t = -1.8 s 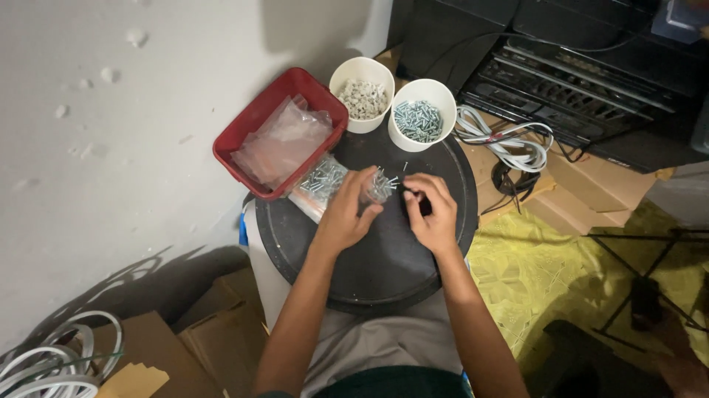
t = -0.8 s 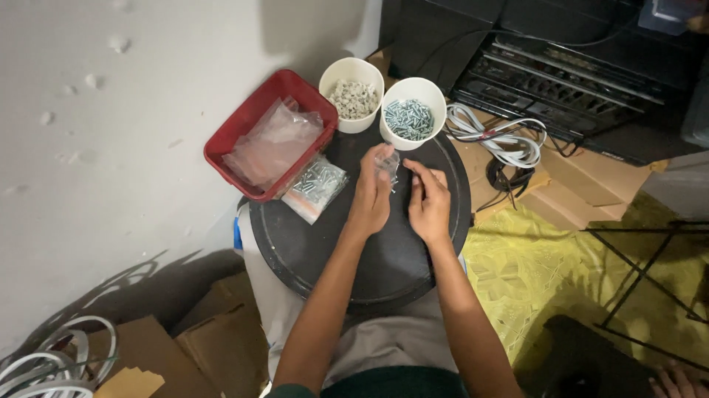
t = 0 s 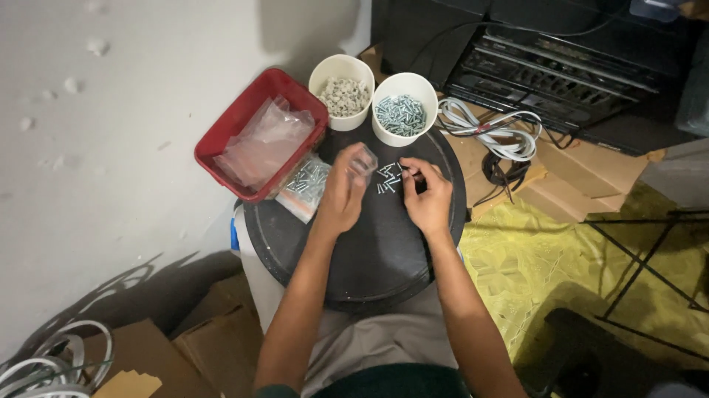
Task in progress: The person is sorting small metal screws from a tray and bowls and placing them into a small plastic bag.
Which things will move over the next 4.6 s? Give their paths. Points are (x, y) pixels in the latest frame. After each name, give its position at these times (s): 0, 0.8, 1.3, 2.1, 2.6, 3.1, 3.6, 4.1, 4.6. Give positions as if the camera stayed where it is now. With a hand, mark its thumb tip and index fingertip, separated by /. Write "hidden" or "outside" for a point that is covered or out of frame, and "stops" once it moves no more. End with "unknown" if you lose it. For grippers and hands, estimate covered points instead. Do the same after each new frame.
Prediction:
small clear zip bag of screws: (362, 165) (366, 171) (379, 183) (373, 180) (359, 175) (384, 184) (372, 176) stops
left hand: (361, 176)/(360, 146) (371, 180)/(365, 152) (396, 200)/(383, 160) (385, 189)/(378, 160) (360, 184)/(363, 151) (398, 200)/(389, 161) (377, 184)/(379, 157) (372, 179)/(372, 152) (381, 181)/(377, 154)
right hand: (408, 174)/(403, 161) (415, 179)/(415, 178) (410, 179)/(407, 174) (415, 177)/(412, 170) (407, 183)/(405, 180) (414, 180)/(406, 180) (406, 168)/(403, 165) (406, 169)/(405, 168) (410, 176)/(405, 177)

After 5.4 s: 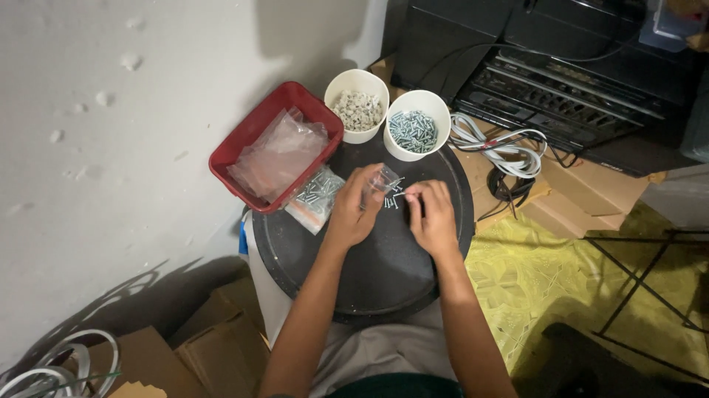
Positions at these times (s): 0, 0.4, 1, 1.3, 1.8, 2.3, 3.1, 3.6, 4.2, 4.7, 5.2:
small clear zip bag of screws: (381, 182) (387, 191) (378, 182) (380, 181) (394, 194) (381, 183) (392, 196) (382, 187) stops
left hand: (382, 191)/(381, 166) (393, 199)/(391, 172) (378, 191)/(379, 166) (381, 189)/(381, 167) (403, 204)/(401, 178) (376, 190)/(381, 165) (404, 207)/(400, 180) (382, 190)/(385, 168) (384, 193)/(386, 171) (385, 193)/(388, 172) (388, 197)/(389, 176)

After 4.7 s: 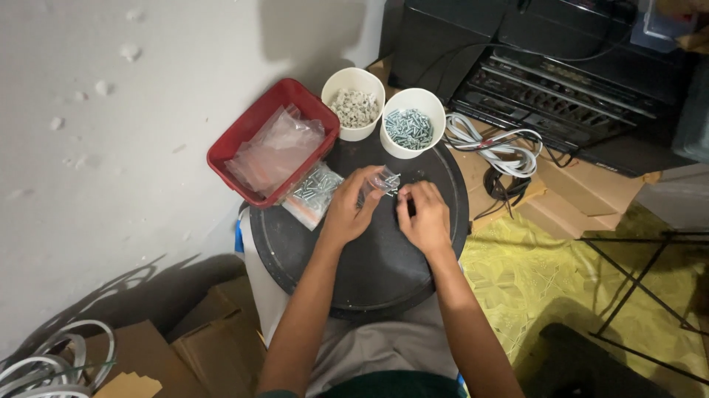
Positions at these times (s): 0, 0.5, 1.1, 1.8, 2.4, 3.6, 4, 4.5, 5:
left hand: (381, 189)/(384, 169) (383, 193)/(385, 172) (375, 187)/(379, 167) (377, 188)/(380, 168) (396, 201)/(393, 175) (378, 187)/(382, 167) (378, 188)/(384, 169) (384, 193)/(384, 173) (379, 187)/(383, 169)
right hand: (403, 197)/(401, 197) (418, 193)/(410, 191) (397, 199)/(390, 196) (401, 196)/(402, 194) (415, 192)/(409, 192) (404, 190)/(401, 189) (407, 188)/(404, 189) (417, 187)/(411, 180) (405, 182)/(402, 179)

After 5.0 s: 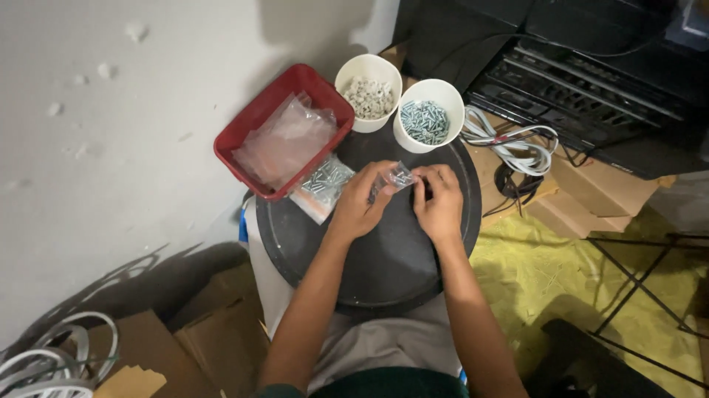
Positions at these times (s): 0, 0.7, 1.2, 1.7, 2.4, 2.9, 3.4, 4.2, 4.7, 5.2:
right hand: (418, 177)/(415, 174) (433, 183)/(424, 181) (419, 185)/(413, 185) (418, 186)/(412, 183) (414, 184)/(413, 185) (413, 185)/(411, 184) (420, 183)/(417, 186) (404, 191)/(405, 183) (408, 190)/(407, 193) (405, 191)/(407, 194)

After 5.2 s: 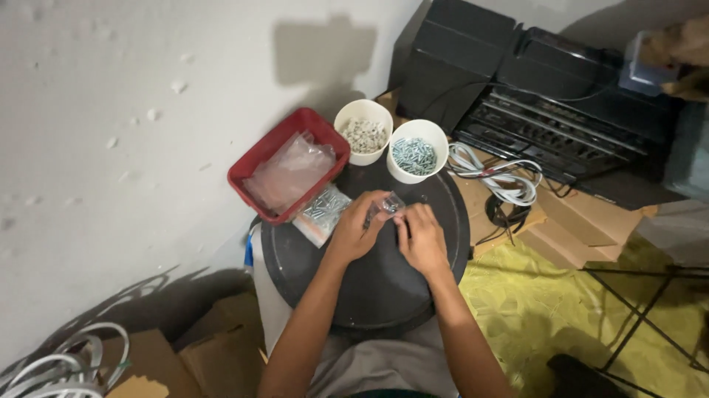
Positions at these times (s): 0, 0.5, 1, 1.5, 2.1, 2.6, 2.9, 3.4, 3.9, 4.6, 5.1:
small clear zip bag of screws: (384, 208) (390, 219) (386, 210) (386, 208) (387, 213) (386, 207) (383, 208) (386, 207) (389, 213) (389, 213) (390, 225)
left hand: (386, 209)/(388, 193) (400, 225)/(398, 202) (386, 213)/(391, 197) (386, 210)/(390, 194) (393, 217)/(395, 199) (382, 208)/(386, 192) (382, 208)/(387, 193) (383, 210)/(387, 193) (394, 217)/(395, 199) stops
right hand: (397, 218)/(399, 220) (414, 216)/(407, 216) (404, 211)/(404, 205) (405, 213)/(404, 215) (414, 214)/(408, 209) (397, 217)/(399, 215) (396, 216)/(391, 206) (396, 216)/(398, 217) (416, 210)/(415, 209) (392, 231)/(397, 213) (409, 224)/(400, 220)

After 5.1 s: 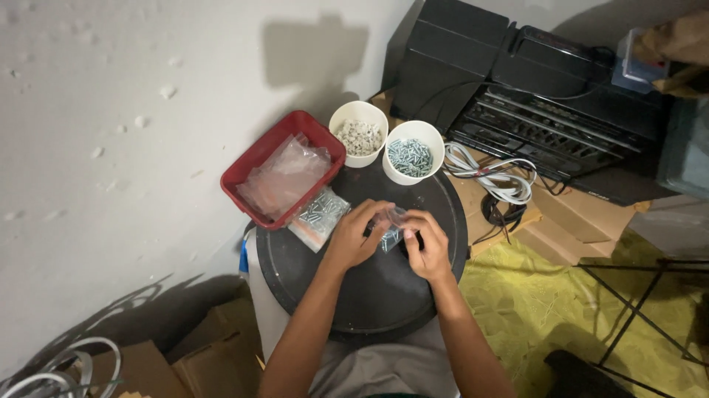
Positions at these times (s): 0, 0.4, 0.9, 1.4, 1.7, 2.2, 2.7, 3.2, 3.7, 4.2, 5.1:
small clear zip bag of screws: (389, 229) (391, 228) (392, 229) (393, 231) (392, 231) (394, 233) (393, 233) (394, 237) (396, 230) (352, 229) (321, 216)
left hand: (388, 222)/(394, 207) (389, 219)/(386, 214) (387, 218)/(385, 217) (388, 219)/(387, 218) (383, 216)/(384, 219) (393, 224)/(392, 219) (398, 225)/(398, 220) (395, 226)/(396, 221) (381, 227)/(384, 223) (332, 250)/(334, 247) (314, 238)/(301, 247)
right hand: (408, 227)/(399, 224) (408, 224)/(416, 210) (413, 218)/(407, 215) (414, 217)/(410, 220) (410, 217)/(407, 219) (407, 218)/(403, 221) (404, 221)/(400, 223) (402, 222)/(398, 222) (388, 234)/(394, 227) (367, 218)/(372, 198) (334, 198)/(330, 191)

